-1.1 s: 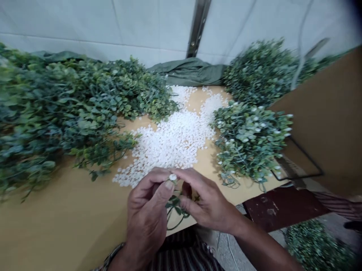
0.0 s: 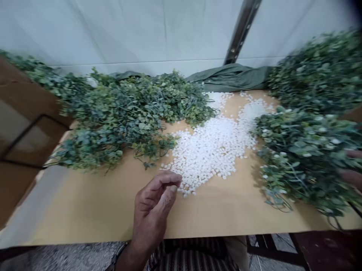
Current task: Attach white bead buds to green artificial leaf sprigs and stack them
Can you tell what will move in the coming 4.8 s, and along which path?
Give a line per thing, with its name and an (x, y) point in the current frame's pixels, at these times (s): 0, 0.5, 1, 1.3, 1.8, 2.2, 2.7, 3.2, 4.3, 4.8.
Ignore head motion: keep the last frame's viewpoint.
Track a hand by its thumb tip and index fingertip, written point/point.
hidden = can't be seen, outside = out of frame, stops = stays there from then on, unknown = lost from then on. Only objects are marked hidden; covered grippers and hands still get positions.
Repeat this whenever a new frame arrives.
green leaf sprig with looped stem: hidden hidden (152, 139) (161, 125) (165, 165) (188, 185) (188, 189) (194, 189) (196, 192) (199, 194)
left hand: (175, 184)/(180, 182) (157, 183)/(165, 179) (155, 179)/(157, 167) (154, 170)/(158, 163) (172, 165)/(167, 158) (200, 185)/(194, 180) (200, 183)/(194, 183) (210, 185)/(203, 186) (210, 188)/(204, 188) (212, 191)/(207, 190)

